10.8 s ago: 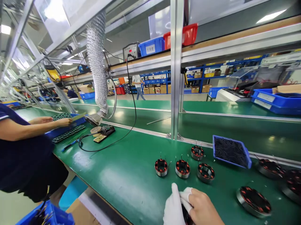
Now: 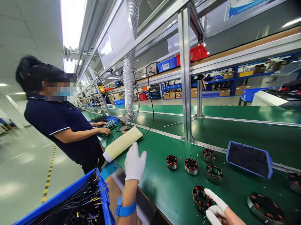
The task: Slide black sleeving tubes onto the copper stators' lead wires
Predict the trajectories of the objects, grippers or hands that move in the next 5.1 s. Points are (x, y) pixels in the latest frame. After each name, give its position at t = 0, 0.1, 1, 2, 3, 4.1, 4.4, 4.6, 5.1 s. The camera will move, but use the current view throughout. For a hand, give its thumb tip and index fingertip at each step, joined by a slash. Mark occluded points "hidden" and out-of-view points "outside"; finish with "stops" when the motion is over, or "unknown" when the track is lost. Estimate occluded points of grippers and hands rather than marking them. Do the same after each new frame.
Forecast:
copper-wound ring stator: hidden (201, 198) (202, 201) (203, 209) (205, 204) (202, 199) (202, 199) (202, 199) hidden
black sleeving tube: hidden hidden hidden hidden hidden hidden (237, 142) (225, 140) (202, 137)
left hand: (145, 154)/(138, 146) (170, 167)/(171, 163) (201, 185)/(207, 192) outside/(205, 190) (207, 218)/(198, 174) (242, 152)/(242, 150) (237, 143)/(241, 145) (216, 133)/(219, 135) (200, 136)/(203, 139)

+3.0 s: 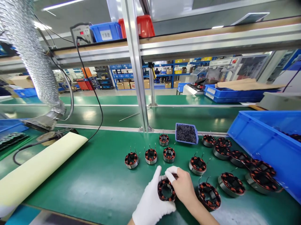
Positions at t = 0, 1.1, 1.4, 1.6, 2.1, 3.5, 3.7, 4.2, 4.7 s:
copper-wound ring stator: (166, 190) (165, 184) stops
black sleeving tube: hidden hidden (182, 125) (174, 125) (158, 127) (159, 128) stops
left hand: (170, 207)/(158, 166) (184, 132)/(184, 130) (181, 126)/(184, 126) (168, 121)/(170, 122) (156, 126)/(159, 128) stops
right hand: (169, 172)/(166, 174) (191, 129)/(188, 129) (190, 127)/(189, 129) (191, 127)/(189, 129) (172, 127)/(168, 128) (170, 127)/(165, 129) (170, 127)/(165, 129) (170, 127)/(165, 129) (171, 130)/(166, 132)

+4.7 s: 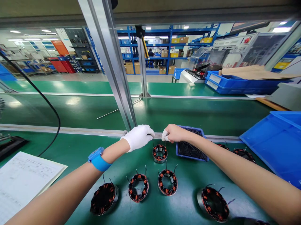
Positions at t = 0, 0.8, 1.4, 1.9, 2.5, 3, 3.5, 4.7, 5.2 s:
black sleeving tube: (153, 138) (155, 145) (153, 148) hidden hidden hidden hidden hidden hidden
black sleeving tube: (166, 139) (165, 140) (164, 146) hidden hidden hidden hidden hidden hidden
left hand: (152, 137)/(154, 139) (155, 146)/(156, 146) (153, 149)/(155, 148) (127, 159)/(133, 159) (123, 174)/(129, 174) (120, 174)/(128, 175) (121, 177)/(129, 178) (129, 185)/(128, 184) (136, 185)/(135, 182)
right hand: (170, 139)/(163, 141) (168, 142)/(166, 143) (166, 148)/(164, 147) (155, 157)/(147, 154) (141, 168)/(130, 169) (139, 170)/(128, 173) (140, 168)/(130, 172) (139, 169)/(128, 166) unknown

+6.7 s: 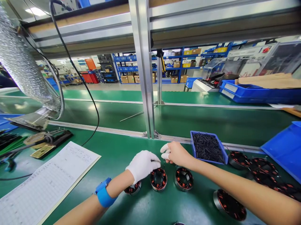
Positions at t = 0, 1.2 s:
left hand: (158, 164)/(160, 168) (156, 187)/(157, 182)
right hand: (166, 156)/(161, 154) (167, 170)/(165, 170)

